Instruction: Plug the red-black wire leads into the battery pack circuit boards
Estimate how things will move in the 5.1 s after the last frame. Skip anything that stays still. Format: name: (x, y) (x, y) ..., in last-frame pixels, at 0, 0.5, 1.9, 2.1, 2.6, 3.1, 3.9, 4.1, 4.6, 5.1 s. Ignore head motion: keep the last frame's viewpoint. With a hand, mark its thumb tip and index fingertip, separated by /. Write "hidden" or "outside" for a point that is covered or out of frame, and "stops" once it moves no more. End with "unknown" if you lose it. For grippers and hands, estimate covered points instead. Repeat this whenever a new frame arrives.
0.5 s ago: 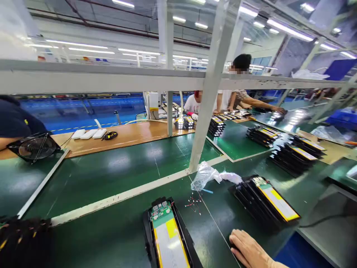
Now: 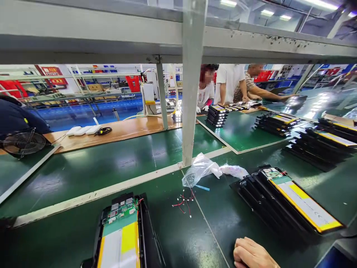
battery pack in black case: (120, 238) (120, 238) (120, 238) (120, 238) (120, 238) (120, 238) (157, 263) (173, 265) outside outside
red-black wire lead: hidden hidden outside outside outside (192, 260) hidden hidden hidden hidden

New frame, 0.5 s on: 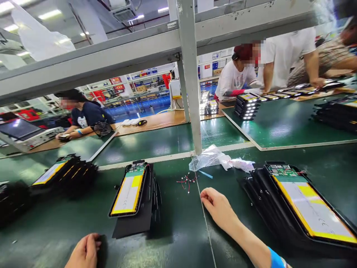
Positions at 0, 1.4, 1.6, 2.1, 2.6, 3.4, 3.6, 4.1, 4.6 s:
battery pack in black case: (129, 190) (129, 190) (129, 190) (129, 190) (129, 190) (149, 198) (156, 202) (176, 215) (210, 233)
black separator sheet: (134, 222) (134, 222) (134, 222) (134, 222) (134, 222) (142, 236) (151, 237) (172, 251) (210, 262)
red-black wire lead: hidden (208, 262) outside outside (166, 202) hidden hidden hidden hidden
left hand: (94, 237)/(99, 238) (205, 262)/(207, 257) outside outside (123, 186)/(107, 183) (143, 196)/(140, 180) (152, 201)/(147, 180) (169, 221)/(158, 191) (202, 242)/(189, 213)
right hand: (206, 198)/(203, 201) (216, 267)/(218, 266) outside/(210, 249) outside (168, 199)/(172, 206) (151, 198)/(160, 201) (164, 198)/(169, 201) (185, 208)/(191, 213) (218, 219)/(223, 228)

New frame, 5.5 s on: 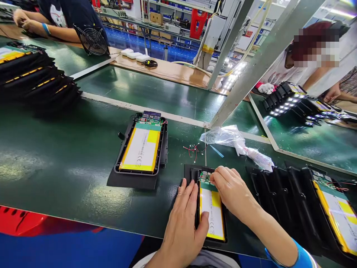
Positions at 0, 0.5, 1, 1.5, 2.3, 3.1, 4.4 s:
battery pack in black case: (142, 145) (142, 145) (142, 145) (142, 145) (142, 145) (142, 145) (158, 221)
red-black wire lead: hidden hidden hidden hidden hidden (208, 159) (203, 186)
left hand: (203, 213)/(199, 185) (204, 213)/(198, 185) (200, 190)/(204, 184) (209, 178)/(208, 181) (184, 197)/(189, 196) (164, 165)/(144, 121) (156, 254)/(150, 200)
right hand: (216, 180)/(213, 186) (216, 179)/(211, 186) (225, 189)/(215, 185) (220, 193)/(210, 183) (200, 153)/(199, 154) (208, 154)/(208, 159) (208, 184)/(205, 184)

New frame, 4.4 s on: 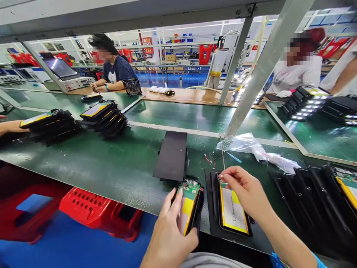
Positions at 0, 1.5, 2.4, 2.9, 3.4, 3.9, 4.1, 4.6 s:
battery pack in black case: (187, 205) (198, 195) stops
red-black wire lead: (220, 179) (201, 190) (207, 172) (207, 171) (204, 170) (199, 174) stops
left hand: (188, 227)/(180, 190) (199, 191)/(203, 196) (184, 198)/(185, 191) (179, 193)/(183, 191) unknown
right hand: (224, 176)/(222, 178) (201, 188)/(204, 194) (209, 167)/(211, 171) (211, 166)/(213, 172) (208, 168)/(209, 174) (203, 173)/(202, 178) stops

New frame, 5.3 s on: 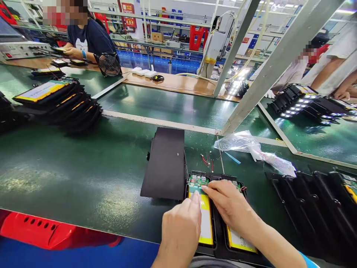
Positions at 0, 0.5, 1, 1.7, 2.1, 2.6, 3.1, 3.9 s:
black separator sheet: (165, 163) (165, 163) (165, 163) (165, 163) (165, 163) (165, 163) (165, 163) (170, 147)
left hand: (195, 207)/(198, 196) (186, 204)/(195, 188) (189, 201)/(196, 187) (197, 184)/(198, 188) (196, 184)/(198, 190) (194, 206)/(194, 207) (195, 169)/(166, 138) (186, 168)/(161, 137)
right hand: (213, 196)/(203, 190) (211, 195)/(201, 187) (213, 193)/(202, 187) (204, 182)/(201, 173) (204, 182)/(201, 175) (234, 159)/(230, 161) (222, 156)/(220, 159) (252, 171)/(245, 174)

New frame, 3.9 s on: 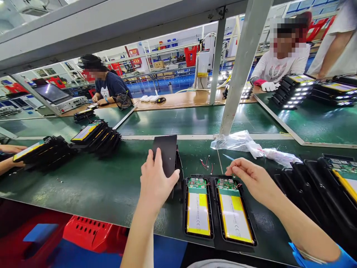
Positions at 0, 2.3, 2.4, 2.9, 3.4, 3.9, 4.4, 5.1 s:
battery pack in black case: (233, 211) (233, 211) (233, 211) (233, 211) (233, 211) (237, 208) (267, 204) (262, 206)
battery pack in black case: (197, 207) (136, 199) (141, 197) (167, 206) (199, 217) (199, 211) (231, 207) (224, 211)
black separator sheet: hidden (215, 217) (215, 217) (215, 217) (215, 217) (219, 215) (227, 212) (237, 209)
black separator sheet: (165, 158) (137, 229) (143, 228) (169, 242) (204, 262) (202, 254) hidden hidden
left hand: (176, 171)/(157, 151) (140, 200)/(135, 196) (146, 199)/(143, 196) unknown
right hand: (232, 168)/(229, 172) (265, 203)/(261, 200) (259, 202)/(254, 200) (266, 208)/(256, 210) (263, 207)/(253, 204) (249, 203)/(245, 208) (265, 194)/(270, 205) (277, 201)/(277, 191)

